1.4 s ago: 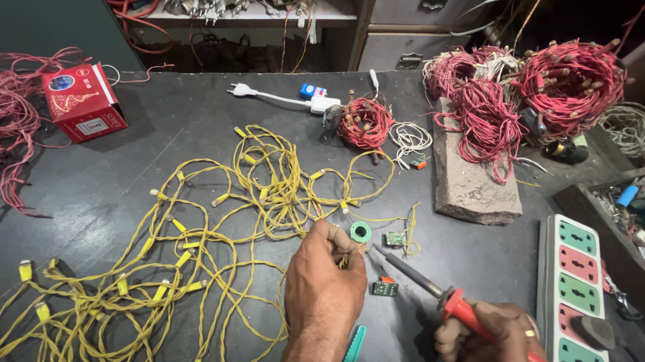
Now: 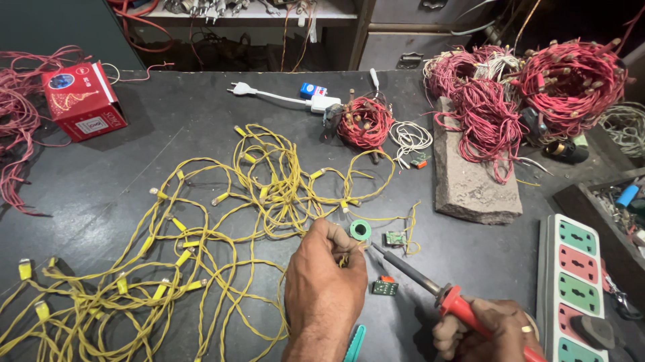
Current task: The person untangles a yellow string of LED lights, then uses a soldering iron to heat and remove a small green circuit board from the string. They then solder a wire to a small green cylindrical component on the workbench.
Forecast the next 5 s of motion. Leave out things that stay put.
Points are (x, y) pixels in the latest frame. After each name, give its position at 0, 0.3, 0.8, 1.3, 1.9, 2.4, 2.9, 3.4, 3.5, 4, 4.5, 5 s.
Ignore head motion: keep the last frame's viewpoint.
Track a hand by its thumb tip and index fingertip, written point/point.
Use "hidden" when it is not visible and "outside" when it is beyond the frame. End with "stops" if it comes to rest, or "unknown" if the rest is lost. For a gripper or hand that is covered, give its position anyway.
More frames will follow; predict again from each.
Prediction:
right hand: (484, 309)/(465, 307) (478, 308)/(451, 306) (489, 305)/(468, 304) (488, 304)/(476, 311) stops

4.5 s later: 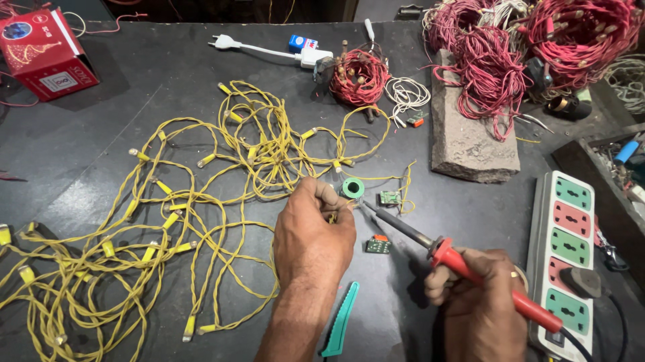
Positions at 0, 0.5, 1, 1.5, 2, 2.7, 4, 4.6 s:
red-handled soldering iron: (443, 252) (444, 254) (441, 256) (439, 254) (507, 239) (634, 179) hidden hidden
yellow LED light string: (193, 195) (194, 196) (194, 196) (194, 196) (196, 198) (197, 196) (172, 193) (172, 193)
left hand: (347, 208)/(334, 206) (345, 209)/(334, 206) (347, 209)/(333, 208) (347, 210)/(333, 208) (347, 210)/(332, 210) (349, 212)/(333, 209) outside outside
right hand: (483, 256)/(466, 260) (480, 256)/(465, 264) (477, 256)/(466, 265) (476, 258)/(462, 265) (552, 251)/(521, 244) outside/(637, 199) unknown

